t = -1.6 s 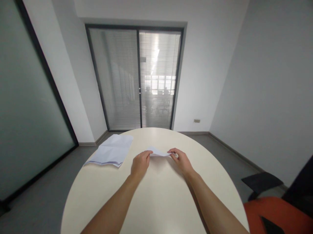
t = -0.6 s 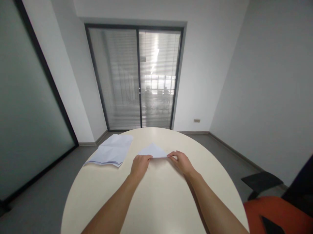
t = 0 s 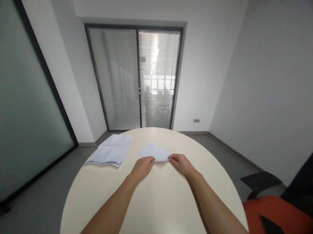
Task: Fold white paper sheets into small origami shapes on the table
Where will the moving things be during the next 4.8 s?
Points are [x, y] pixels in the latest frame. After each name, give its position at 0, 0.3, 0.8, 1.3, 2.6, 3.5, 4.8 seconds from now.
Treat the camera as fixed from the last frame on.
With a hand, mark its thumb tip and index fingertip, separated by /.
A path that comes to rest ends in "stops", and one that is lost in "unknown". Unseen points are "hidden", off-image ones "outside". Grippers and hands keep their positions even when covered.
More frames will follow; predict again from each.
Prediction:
small folded white paper: [155, 153] [156, 154] [155, 153] [156, 156] [155, 155] [155, 157] [157, 161]
left hand: [153, 162]/[156, 161] [152, 160]/[152, 161] [152, 162]/[157, 161] [158, 169]/[161, 165] [162, 171]/[164, 166] [161, 174]/[164, 166] [155, 163]/[155, 158]
right hand: [170, 159]/[168, 160] [170, 157]/[170, 161] [164, 161]/[160, 157] [163, 162]/[163, 155] [163, 162]/[160, 158] [165, 161]/[166, 154] [162, 171]/[157, 161]

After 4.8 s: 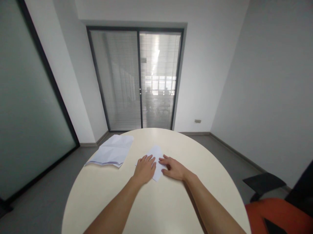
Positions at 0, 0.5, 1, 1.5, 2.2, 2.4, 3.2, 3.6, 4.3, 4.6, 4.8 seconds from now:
left hand: [155, 163]/[156, 158] [153, 161]/[156, 159] [155, 161]/[155, 157] [152, 163]/[157, 158] [154, 165]/[156, 160] [153, 163]/[154, 160] [154, 163]/[151, 157] [156, 164]/[156, 166] [155, 165]/[155, 164] [154, 165]/[155, 164] [155, 167]/[157, 165]
right hand: [163, 172]/[158, 162] [160, 175]/[158, 163] [163, 160]/[163, 165] [164, 165]/[160, 165] [163, 168]/[159, 166] [162, 170]/[158, 166] [160, 170]/[158, 161] stops

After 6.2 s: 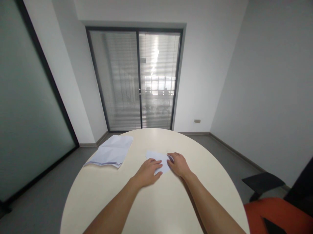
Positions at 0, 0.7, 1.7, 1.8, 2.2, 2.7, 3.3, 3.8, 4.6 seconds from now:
left hand: [161, 173]/[164, 167] [162, 174]/[164, 165] [160, 171]/[162, 164] [160, 170]/[161, 161] [158, 170]/[159, 161] [161, 171]/[163, 163] [161, 172]/[159, 160] [162, 172]/[157, 159] unknown
right hand: [169, 160]/[168, 155] [168, 157]/[166, 156] [165, 163]/[161, 163] [165, 163]/[160, 163] [164, 163]/[160, 162] [161, 162]/[157, 154] [159, 164]/[161, 156] [160, 165]/[159, 158] unknown

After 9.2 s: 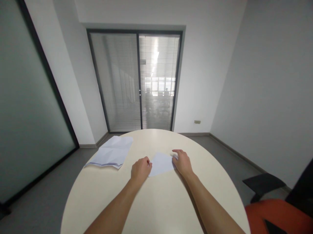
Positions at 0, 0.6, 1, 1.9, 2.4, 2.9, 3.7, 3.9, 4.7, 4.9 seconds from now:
left hand: [150, 163]/[148, 164] [150, 163]/[152, 164] [154, 167]/[154, 166] [163, 172]/[155, 161] [162, 172]/[155, 161] [161, 171]/[155, 161] [158, 168]/[153, 159] [157, 169]/[154, 160] stops
right hand: [174, 158]/[172, 152] [163, 165]/[161, 159] [162, 167]/[160, 158] [169, 160]/[171, 157] [172, 159]/[174, 152] [167, 162]/[166, 155] [161, 169]/[163, 156] [161, 167]/[164, 157] stops

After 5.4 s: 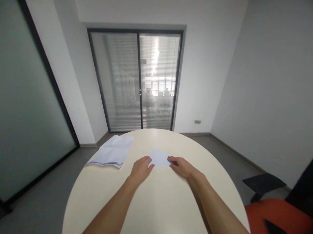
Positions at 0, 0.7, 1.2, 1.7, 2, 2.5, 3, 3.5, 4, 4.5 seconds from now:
left hand: [153, 165]/[152, 161] [154, 166]/[154, 162] [151, 161]/[152, 163] [147, 159]/[149, 159] [146, 159]/[149, 158] [145, 160]/[149, 158] [142, 159]/[147, 154] [162, 169]/[159, 160] [159, 166]/[156, 159] [153, 163]/[148, 157]
right hand: [171, 166]/[167, 159] [169, 163]/[167, 159] [168, 165]/[167, 158] [173, 160]/[169, 158] [173, 158]/[171, 156] [173, 158]/[172, 156] [173, 158]/[172, 157] [172, 158]/[171, 156] [170, 159]/[166, 157] [167, 161]/[166, 161]

